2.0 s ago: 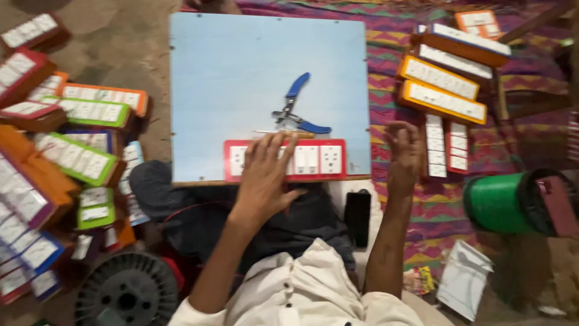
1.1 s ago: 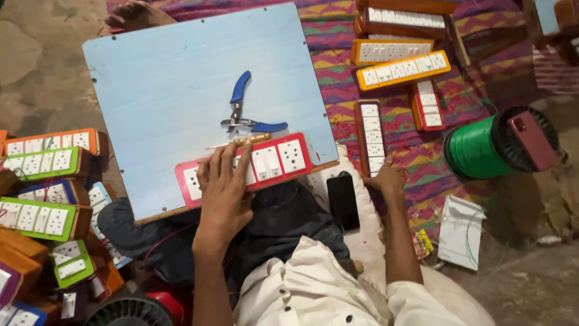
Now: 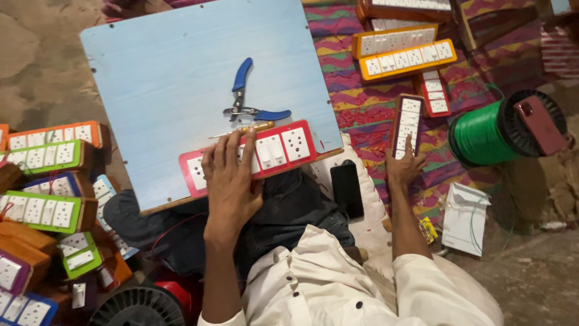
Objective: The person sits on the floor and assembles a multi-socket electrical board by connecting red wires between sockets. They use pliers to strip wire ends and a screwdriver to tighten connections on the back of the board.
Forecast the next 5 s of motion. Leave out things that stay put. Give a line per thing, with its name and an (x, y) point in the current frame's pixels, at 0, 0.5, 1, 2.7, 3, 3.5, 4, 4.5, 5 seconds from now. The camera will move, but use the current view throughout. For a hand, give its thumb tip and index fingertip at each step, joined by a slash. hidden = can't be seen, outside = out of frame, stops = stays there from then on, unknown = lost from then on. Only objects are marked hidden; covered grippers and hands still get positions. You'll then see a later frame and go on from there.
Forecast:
purple socket faceplate: (407, 129) (393, 127) (383, 126) (224, 146) stops
long wooden base box: (396, 127) (382, 127) (371, 126) hidden hidden hidden hidden hidden (236, 158)
right hand: (385, 148)/(410, 133) (376, 151)/(395, 131) (366, 152)/(384, 129) (343, 146)/(341, 135) (365, 122)/(375, 110) (351, 122)/(369, 111) (341, 97)/(361, 84) (341, 115)/(360, 100) (350, 123)/(345, 109)

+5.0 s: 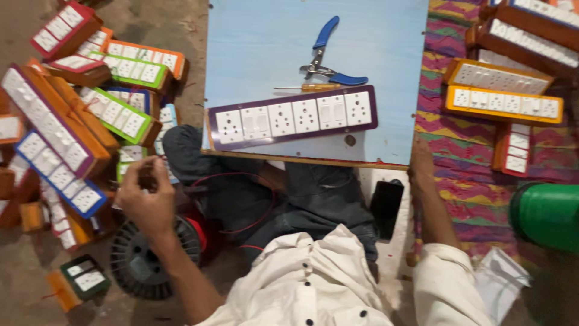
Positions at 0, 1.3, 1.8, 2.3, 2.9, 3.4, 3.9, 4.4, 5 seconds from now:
purple socket faceplate: (293, 118) (318, 137) (315, 138) (312, 140) (309, 140) (143, 120) (274, 118) (283, 121) (278, 130)
long wooden base box: (293, 134) (313, 157) (313, 157) (314, 161) (312, 161) (313, 139) (313, 157) (306, 156) (305, 160)
left hand: (157, 160)/(153, 161) (270, 123)/(265, 109) (267, 123)/(263, 108) (277, 160)/(258, 113) (271, 162)/(253, 111) (223, 143)/(118, 107) (331, 140)/(355, 79) (352, 145)/(373, 83) (247, 162)/(211, 103)
right hand: (408, 146)/(409, 131) (469, 159)/(475, 162) (485, 166)/(488, 167) (424, 167)/(454, 139) (364, 171)/(389, 123) (363, 167)/(389, 127) (379, 162)/(375, 150) (381, 165)/(368, 151) (402, 142)/(399, 135)

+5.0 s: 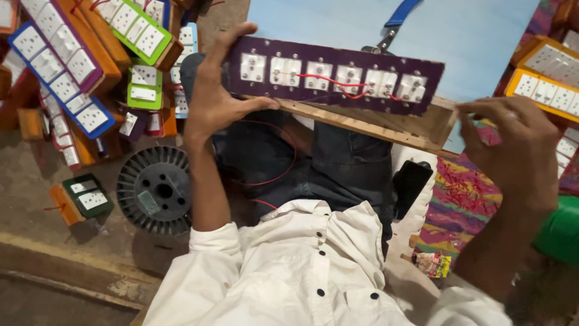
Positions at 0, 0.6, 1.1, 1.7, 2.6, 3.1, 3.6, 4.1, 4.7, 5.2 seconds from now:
purple socket faceplate: (333, 77) (353, 96) (355, 95) (356, 96) (333, 7) outside outside (375, 89) (374, 99) (369, 97)
long wooden base box: (362, 120) (362, 120) (362, 120) (362, 120) (362, 120) (340, 97) (337, 100) (361, 120) hidden hidden
left hand: (280, 111)/(250, 24) (301, 114)/(280, 40) stops
right hand: (471, 121)/(473, 111) (404, 111)/(409, 108) (395, 109)/(405, 109) (392, 90)/(408, 112) (518, 60)/(486, 80) (392, 130)/(377, 117) (404, 140)/(385, 123) (419, 118)/(425, 112) (324, 101)/(333, 93) (316, 99)/(330, 92)

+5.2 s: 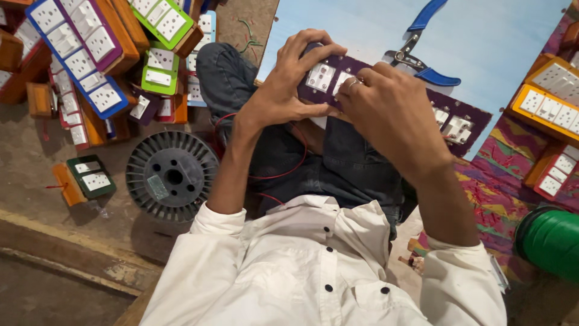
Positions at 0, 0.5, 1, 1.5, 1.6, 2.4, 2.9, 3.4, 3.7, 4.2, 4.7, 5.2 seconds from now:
blue-handled wire stripper pliers: (408, 53) (408, 53) (408, 53) (408, 53) (421, 31) (411, 119) (403, 186) (482, 219) (537, 242) (321, 213) (318, 186) (358, 171)
long red wire: (305, 150) (305, 150) (305, 150) (305, 150) (305, 150) (288, 136) (360, 182) (380, 216) (344, 219) (283, 174) (275, 147) (318, 166)
left hand: (333, 113)/(343, 51) (339, 115)/(345, 49) (243, 107)/(229, 93) (274, 177)/(260, 134) (271, 171)/(261, 125) (281, 156)/(278, 158) (311, 238)/(326, 232) (211, 218)/(230, 211) (232, 183)/(246, 149) (192, 79)/(210, 88) (140, 73)/(171, 84) (300, 115)/(306, 116)
right hand: (338, 100)/(352, 94) (341, 96)/(344, 83) (369, 67)/(383, 79) (451, 46)/(431, 28) (441, 58)/(447, 10) unknown

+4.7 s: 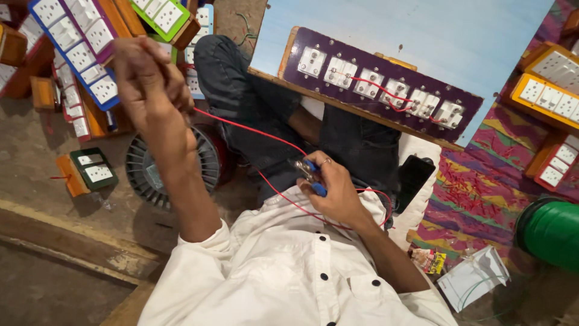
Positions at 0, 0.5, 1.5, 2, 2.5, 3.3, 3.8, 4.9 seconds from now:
blue-handled wire stripper pliers: (311, 175) (350, 159) (369, 158) (442, 23) (425, 4) stops
yellow-handled screwdriver: (393, 62) (393, 62) (393, 62) (393, 62) (408, 55) (384, 80) (375, 83) (372, 87)
long red wire: (267, 135) (311, 155) (325, 225) (339, 233) stops
left hand: (125, 56)/(158, 69) (291, 102)/(298, 103) (363, 147)/(340, 146) (368, 96)/(359, 79) (366, 96)/(367, 80) (370, 91)/(366, 76) (368, 91)/(367, 78) (351, 98)/(359, 78)
right hand: (302, 183)/(307, 168) (333, 158)/(342, 139) (364, 162)/(368, 151) (420, 53)/(454, 13) (419, 52)/(427, 45) (394, 73)/(406, 65) (371, 98)/(380, 81) (404, 81)/(389, 82)

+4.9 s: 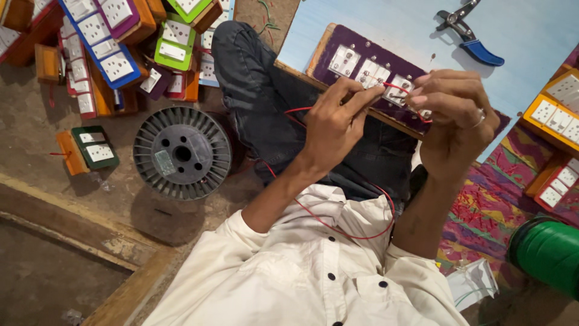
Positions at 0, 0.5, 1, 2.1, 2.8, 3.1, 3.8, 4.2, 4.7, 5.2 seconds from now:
blue-handled wire stripper pliers: (460, 24) (460, 24) (460, 24) (460, 24) (499, 10) (577, 103) (355, 123) (375, 147) (374, 154) (425, 129)
yellow-handled screwdriver: (410, 98) (412, 98) (423, 92) (439, 101) (453, 68) stops
long red wire: (346, 235) (346, 235) (347, 233) (349, 234) (346, 232) (346, 229) (334, 230) stops
left hand: (370, 106)/(382, 87) (372, 107)/(386, 90) (378, 100)/(398, 80) (395, 103)/(400, 87) (399, 77)/(397, 71) (395, 71)/(397, 62) (352, 97)/(347, 92) (359, 121)/(359, 110) (369, 143)/(347, 140) (368, 94)/(359, 92)
right hand: (434, 94)/(418, 94) (434, 92)/(420, 100) (416, 93)/(429, 82) (449, 96)/(495, 91) (476, 54)/outside (568, 131)/outside (344, 129)/(336, 124) (356, 148)/(365, 125) (361, 153)/(364, 147) (399, 135)/(432, 117)

